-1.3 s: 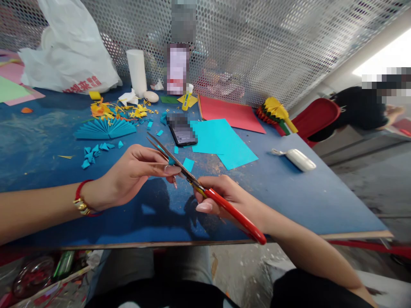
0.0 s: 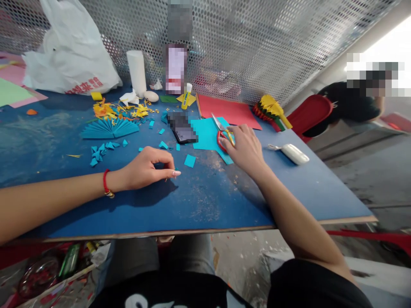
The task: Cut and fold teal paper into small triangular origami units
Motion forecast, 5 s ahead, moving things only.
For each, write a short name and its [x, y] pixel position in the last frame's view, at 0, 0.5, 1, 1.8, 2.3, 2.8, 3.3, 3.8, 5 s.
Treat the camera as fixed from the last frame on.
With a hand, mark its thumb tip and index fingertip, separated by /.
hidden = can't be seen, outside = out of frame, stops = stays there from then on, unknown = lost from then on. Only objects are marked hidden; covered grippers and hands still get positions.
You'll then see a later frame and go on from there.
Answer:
left hand: [179, 173]/[168, 180] [177, 175]/[169, 185] [179, 179]/[170, 186] [177, 179]/[171, 186] [177, 177]/[168, 184] [179, 180]/[165, 189] [180, 174]/[165, 184] [180, 173]/[163, 182] [184, 179]/[171, 180]
right hand: [220, 138]/[224, 137] [177, 178]/[185, 185] [178, 176]/[182, 185] [179, 179]/[184, 183] [185, 170]/[193, 172] [183, 174]/[185, 173] [184, 168]/[186, 169] [185, 164]/[188, 167] [186, 158]/[189, 164]

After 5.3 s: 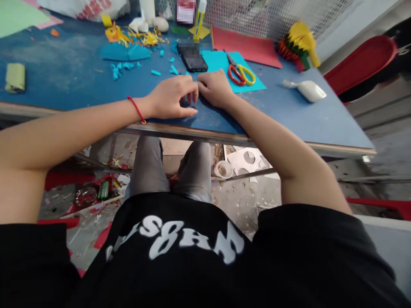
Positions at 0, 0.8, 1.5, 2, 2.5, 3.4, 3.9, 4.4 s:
small teal paper piece: hidden hidden [203, 55] [162, 175] hidden hidden hidden hidden
left hand: [193, 117]/[192, 110] [161, 175]/[161, 168] [164, 166]/[163, 162] [160, 174]/[162, 183] [167, 175]/[168, 178] [167, 169]/[167, 166] [170, 172]/[170, 177] outside
right hand: [195, 81]/[197, 92] [198, 78]/[197, 84] [205, 55]/[202, 86] [163, 175]/[167, 180] [162, 174]/[166, 179] [158, 172]/[162, 169] [167, 167]/[170, 171] outside

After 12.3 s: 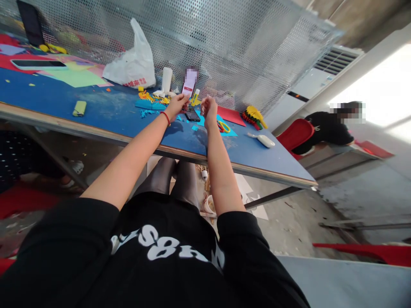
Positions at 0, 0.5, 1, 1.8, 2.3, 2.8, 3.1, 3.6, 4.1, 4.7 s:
right hand: [201, 94]/[196, 101] [199, 93]/[192, 106] [186, 98]/[184, 105] [188, 98]/[185, 106] [189, 98]/[187, 108] [189, 96]/[191, 109] [188, 97]/[186, 109] [191, 98]/[190, 109] [190, 97]/[188, 111] [185, 100]/[183, 108]

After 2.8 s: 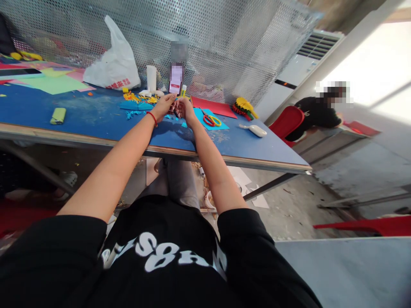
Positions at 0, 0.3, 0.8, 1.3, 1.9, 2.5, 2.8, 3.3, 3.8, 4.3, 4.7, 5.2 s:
left hand: [180, 95]/[180, 102] [177, 90]/[177, 104] [178, 91]/[176, 104] [180, 91]/[175, 105] [180, 91]/[175, 105] [179, 92]/[176, 104] [179, 94]/[174, 106] [179, 96]/[174, 107] [178, 103]/[179, 102] [177, 101]/[175, 102] stops
right hand: [175, 93]/[178, 106] [174, 94]/[174, 106] [177, 94]/[177, 106] [176, 94]/[176, 108] [171, 97]/[170, 105] [171, 98]/[170, 106] [170, 101]/[171, 103] [173, 103]/[179, 104] [177, 100]/[183, 101] [175, 101]/[179, 104] [175, 101]/[179, 103] [175, 102]/[177, 100]

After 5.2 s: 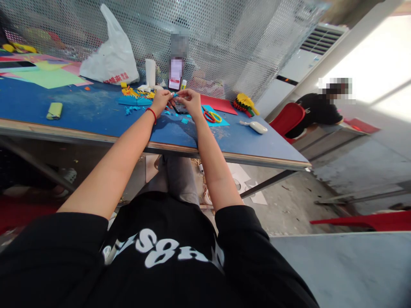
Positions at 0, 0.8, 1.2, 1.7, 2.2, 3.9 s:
left hand: [174, 92]/[173, 99] [175, 96]/[174, 98] [176, 96]/[173, 97] [174, 95]/[173, 96] [176, 91]/[174, 94] [179, 102]/[175, 101]

